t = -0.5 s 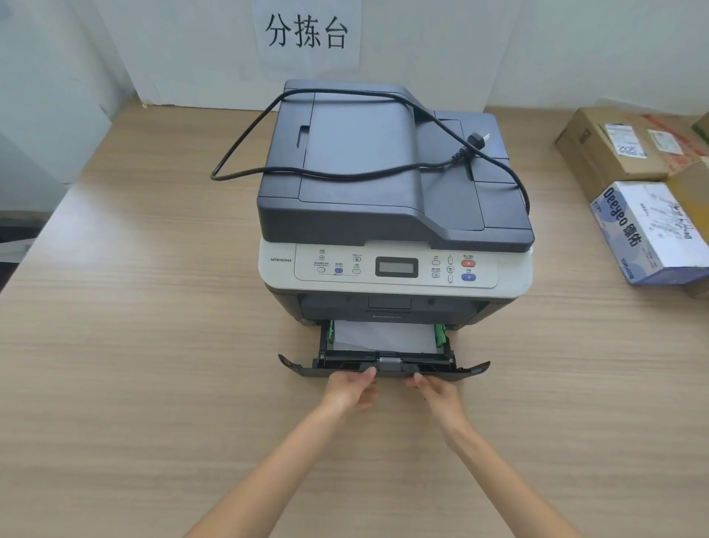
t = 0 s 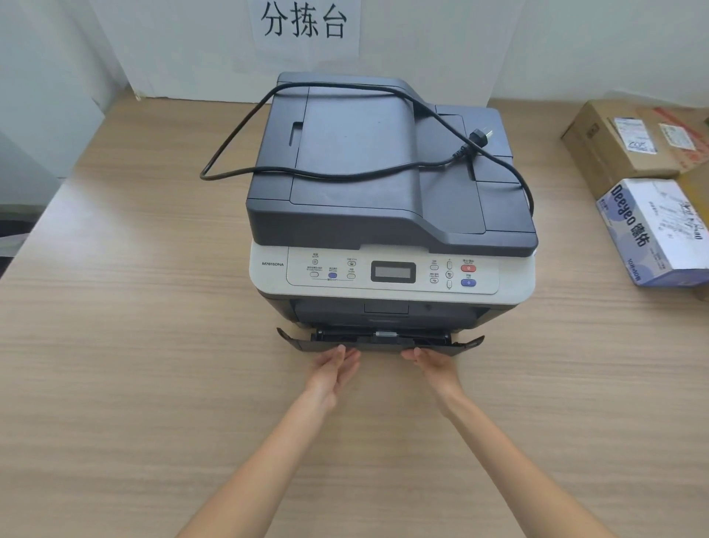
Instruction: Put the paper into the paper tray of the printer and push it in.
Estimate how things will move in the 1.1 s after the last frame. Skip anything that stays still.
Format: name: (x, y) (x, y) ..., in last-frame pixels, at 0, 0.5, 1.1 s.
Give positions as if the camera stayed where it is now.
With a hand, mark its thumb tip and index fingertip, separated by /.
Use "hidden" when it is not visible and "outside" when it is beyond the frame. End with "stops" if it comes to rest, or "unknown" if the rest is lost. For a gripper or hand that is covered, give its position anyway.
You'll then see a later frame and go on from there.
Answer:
black printer paper tray: (382, 343) (382, 328) (381, 328)
left hand: (344, 350)/(345, 348) (345, 336)/(348, 335) (345, 335)/(349, 332)
right hand: (415, 351)/(402, 356) (414, 335)/(401, 342) (417, 334)/(402, 339)

